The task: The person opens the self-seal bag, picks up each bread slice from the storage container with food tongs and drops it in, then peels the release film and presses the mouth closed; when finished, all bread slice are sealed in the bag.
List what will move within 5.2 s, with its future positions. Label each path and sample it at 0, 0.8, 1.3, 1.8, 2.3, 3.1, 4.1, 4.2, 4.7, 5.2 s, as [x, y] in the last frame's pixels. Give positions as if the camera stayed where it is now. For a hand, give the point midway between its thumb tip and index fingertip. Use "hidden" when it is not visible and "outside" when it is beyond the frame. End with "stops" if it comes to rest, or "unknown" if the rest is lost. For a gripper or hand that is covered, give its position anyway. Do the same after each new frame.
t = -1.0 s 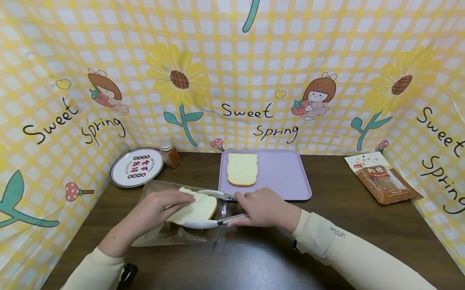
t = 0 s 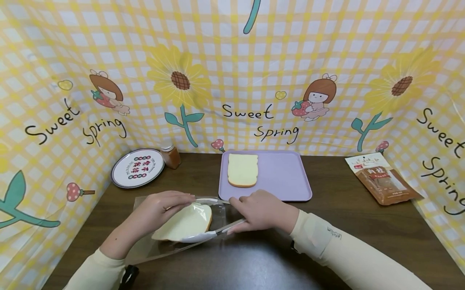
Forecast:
white-tipped metal tongs: [222, 216] [220, 211] [213, 207] [211, 209] [211, 210] [218, 211] [250, 205] [251, 201] [257, 189] [252, 189]
clear self-seal bag: [177, 226] [178, 220] stops
white bread slice: [185, 222] [184, 217] [180, 213] stops
right hand: [227, 217] [222, 211] [214, 208] [210, 208] [209, 209] [216, 211] [250, 211] [251, 207] [254, 198] [247, 197]

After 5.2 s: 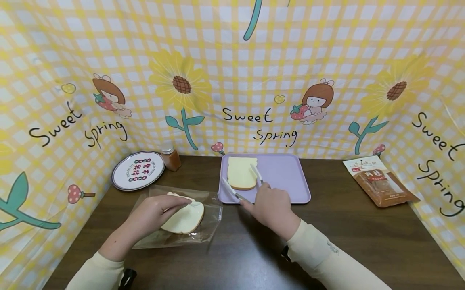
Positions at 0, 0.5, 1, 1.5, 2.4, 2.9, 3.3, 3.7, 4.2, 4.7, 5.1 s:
white-tipped metal tongs: [251, 191] [253, 191] [264, 189] [261, 188] [269, 183] [271, 182] [275, 184] [278, 185] [282, 185] [282, 185] [282, 192]
white bread slice: [243, 172] [244, 172] [249, 170] [250, 169] [253, 168] [254, 168] [255, 169] [255, 171] [253, 168] [250, 169] [245, 174]
right hand: [247, 199] [247, 193] [259, 191] [255, 187] [264, 185] [267, 184] [271, 188] [275, 188] [280, 188] [280, 188] [279, 192]

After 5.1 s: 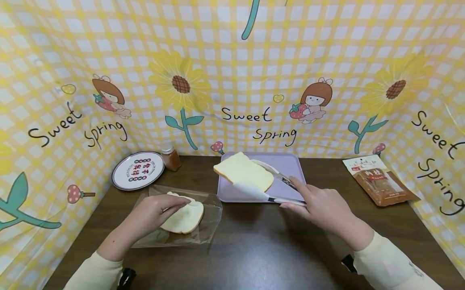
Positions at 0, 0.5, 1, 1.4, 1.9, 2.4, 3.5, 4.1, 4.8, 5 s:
white-tipped metal tongs: [280, 191] [282, 202] [281, 216] [278, 221] [271, 224] [262, 222] [248, 215] [250, 214] [242, 215] [241, 214]
white bread slice: [244, 173] [242, 187] [241, 209] [238, 218] [233, 222] [226, 222] [211, 215] [212, 214] [205, 215] [204, 215]
right hand: [278, 192] [281, 202] [279, 216] [275, 220] [269, 222] [260, 220] [246, 214] [249, 210] [241, 213] [239, 213]

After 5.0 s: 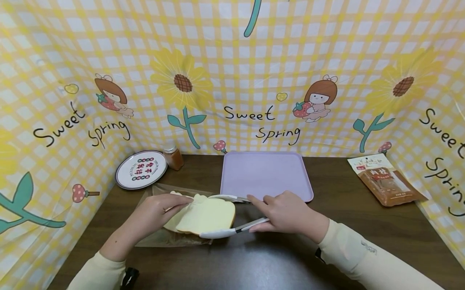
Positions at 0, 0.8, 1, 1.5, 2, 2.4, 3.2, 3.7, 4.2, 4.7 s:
white-tipped metal tongs: [243, 214] [239, 212] [237, 211] [234, 212] [230, 211] [227, 211] [222, 209] [215, 209] [211, 210] [209, 211]
white bread slice: [206, 215] [202, 214] [200, 213] [198, 214] [194, 213] [191, 212] [188, 211] [184, 211] stops
right hand: [241, 213] [238, 210] [236, 210] [232, 210] [229, 210] [226, 209] [220, 208] [214, 208] [211, 208] [209, 211]

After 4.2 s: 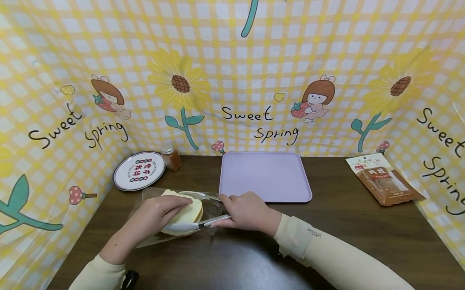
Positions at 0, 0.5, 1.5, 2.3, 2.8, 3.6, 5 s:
white-tipped metal tongs: [209, 211] [207, 213] [209, 216] [211, 216] [209, 215] [216, 213] [220, 213]
white bread slice: [178, 218] [178, 218] [178, 218] [187, 221] [182, 228] [188, 226] [192, 223]
white bread slice: [179, 210] [180, 211] [181, 213] [185, 213] [179, 220] [185, 219] [188, 215]
right hand: [210, 209] [208, 212] [210, 216] [217, 223] [212, 220] [221, 219] [220, 214]

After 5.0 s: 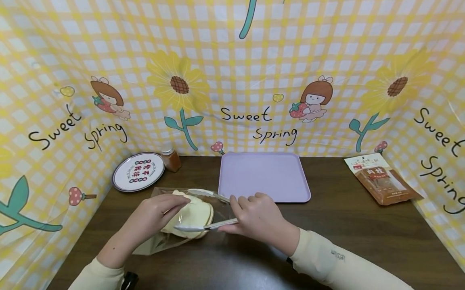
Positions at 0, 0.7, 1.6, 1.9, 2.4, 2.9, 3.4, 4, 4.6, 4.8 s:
white-tipped metal tongs: [219, 213] [223, 216] [224, 215] [227, 215] [236, 213] [246, 213] [257, 213] [273, 205] [321, 180] [335, 179]
right hand: [219, 214] [227, 215] [233, 221] [236, 222] [243, 223] [252, 221] [267, 222] [278, 210] [325, 190] [337, 191]

